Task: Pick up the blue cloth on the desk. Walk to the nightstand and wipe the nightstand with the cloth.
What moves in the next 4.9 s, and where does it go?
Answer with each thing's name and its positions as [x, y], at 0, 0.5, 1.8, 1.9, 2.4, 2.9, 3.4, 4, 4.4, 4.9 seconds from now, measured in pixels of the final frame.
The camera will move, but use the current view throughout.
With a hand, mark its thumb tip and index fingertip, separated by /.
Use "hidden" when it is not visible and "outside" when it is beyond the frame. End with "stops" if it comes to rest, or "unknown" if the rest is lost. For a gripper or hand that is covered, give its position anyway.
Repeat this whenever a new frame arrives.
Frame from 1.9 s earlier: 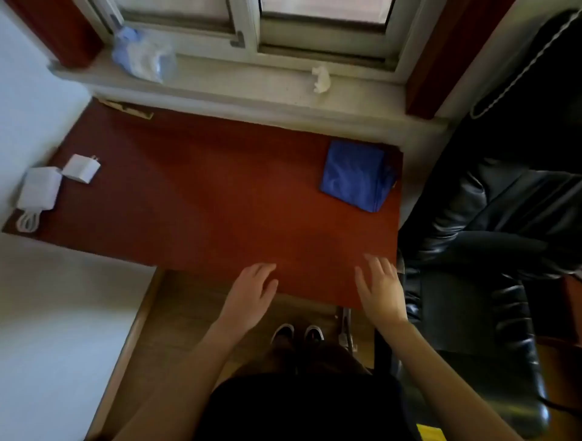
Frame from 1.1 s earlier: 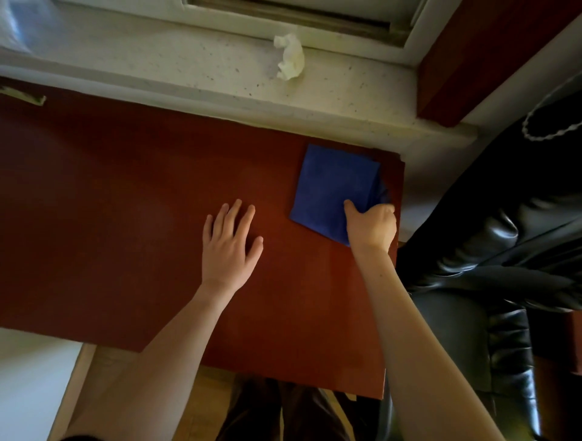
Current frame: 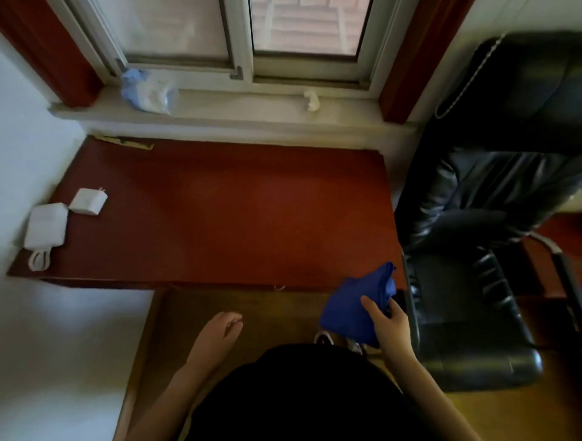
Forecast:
folded blue cloth: [360, 306] outside outside outside outside outside outside outside outside outside
left hand: [241, 320]/[246, 316] [236, 346]/[242, 340] outside outside outside outside outside [545, 265]/[527, 257] [540, 266]/[522, 259] [537, 266]/[519, 266]
right hand: [364, 295]/[369, 290] outside outside outside outside outside outside outside [581, 246]/[581, 234] outside

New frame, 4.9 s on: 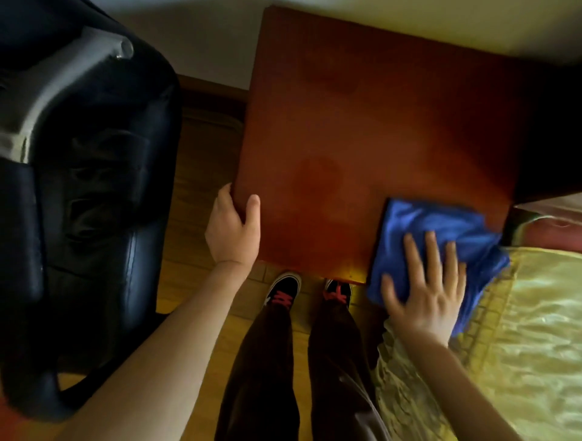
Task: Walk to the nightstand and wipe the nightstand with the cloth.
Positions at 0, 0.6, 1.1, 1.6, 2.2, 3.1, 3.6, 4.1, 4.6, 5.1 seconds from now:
folded blue cloth: [435, 262] [415, 161] [397, 79] [349, 251] [312, 203] [365, 247] [415, 211] [497, 106] [448, 274] [417, 246]
right hand: [388, 271]/[412, 236] [370, 172]/[393, 131] [353, 85]/[376, 43] [305, 260]/[313, 223] [278, 224]/[277, 185] [325, 251]/[335, 215] [374, 214]/[390, 179] [454, 107]/[477, 70] [398, 274]/[425, 244] [422, 258]/[472, 240]

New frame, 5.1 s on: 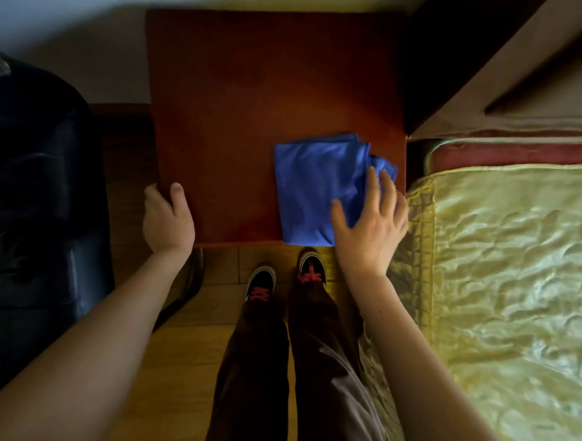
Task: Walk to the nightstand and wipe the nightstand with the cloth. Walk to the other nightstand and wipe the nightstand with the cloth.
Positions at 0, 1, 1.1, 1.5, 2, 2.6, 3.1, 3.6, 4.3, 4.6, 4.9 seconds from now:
folded blue cloth: [330, 190] hidden hidden hidden hidden outside outside outside outside outside outside

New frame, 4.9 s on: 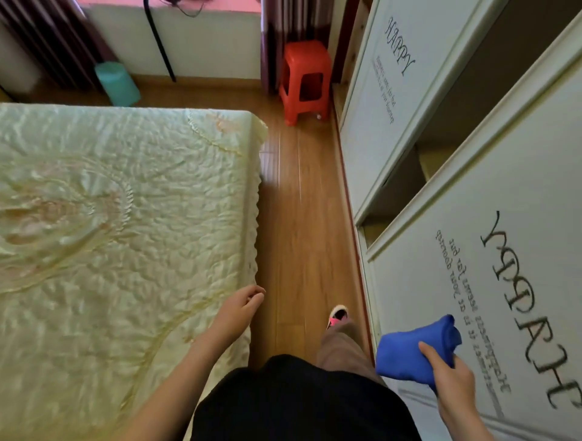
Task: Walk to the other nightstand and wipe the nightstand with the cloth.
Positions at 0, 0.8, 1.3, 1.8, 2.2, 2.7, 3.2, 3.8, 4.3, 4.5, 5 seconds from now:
folded blue cloth: [418, 352] [326, 128] [342, 75] [294, 22] [246, 0] outside outside outside outside outside outside
left hand: [262, 294]/[270, 294] [247, 168]/[250, 173] [259, 64]/[261, 76] [240, 45]/[243, 47] [213, 33]/[214, 37] [168, 6]/[168, 8] [126, 11]/[126, 15] outside/[18, 1] outside outside outside
right hand: [419, 345]/[428, 346] [327, 121]/[330, 125] [342, 68]/[346, 74] [293, 19]/[295, 21] outside outside outside outside outside outside outside

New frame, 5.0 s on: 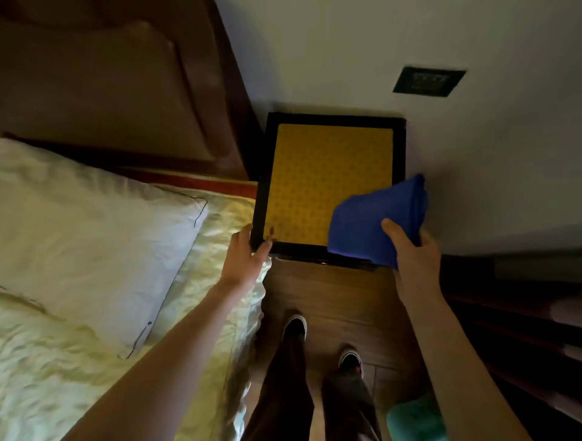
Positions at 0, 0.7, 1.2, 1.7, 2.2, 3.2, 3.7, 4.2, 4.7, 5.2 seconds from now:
folded blue cloth: [378, 224] [370, 213] [372, 176] [354, 156] [337, 226] [304, 230] [285, 133] [315, 192] [330, 200] [355, 137]
left hand: [269, 240]/[255, 226] [255, 211]/[261, 213] [252, 211]/[263, 218] [252, 211]/[259, 209] [252, 210]/[259, 217] [254, 210]/[260, 208] [254, 210]/[257, 206] [254, 209]/[258, 206] [254, 209]/[261, 208] [254, 211]/[263, 206]
right hand: [381, 221]/[393, 212] [343, 215]/[353, 193] [347, 175]/[359, 156] [328, 153]/[342, 134] [309, 234]/[316, 208] [275, 246]/[276, 218] [256, 139]/[265, 116] [287, 198]/[293, 174] [302, 203]/[312, 180] [325, 133]/[340, 114]

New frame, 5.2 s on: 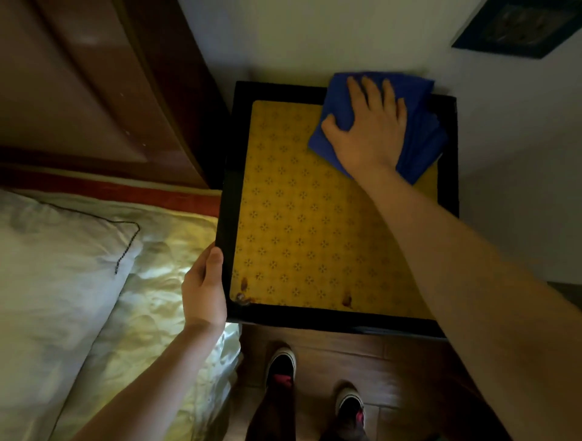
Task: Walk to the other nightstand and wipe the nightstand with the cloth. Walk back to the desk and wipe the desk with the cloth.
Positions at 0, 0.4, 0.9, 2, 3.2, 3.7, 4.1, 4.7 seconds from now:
folded blue cloth: [378, 125] [407, 294] [431, 146] [405, 296] hidden hidden hidden hidden
left hand: [215, 249]/[231, 239] [214, 248]/[230, 242] [215, 248]/[225, 247] [208, 303]/[211, 280] unknown
right hand: [330, 118]/[352, 87] [362, 294]/[385, 255] [394, 137]/[419, 105] [415, 337]/[454, 343] unknown

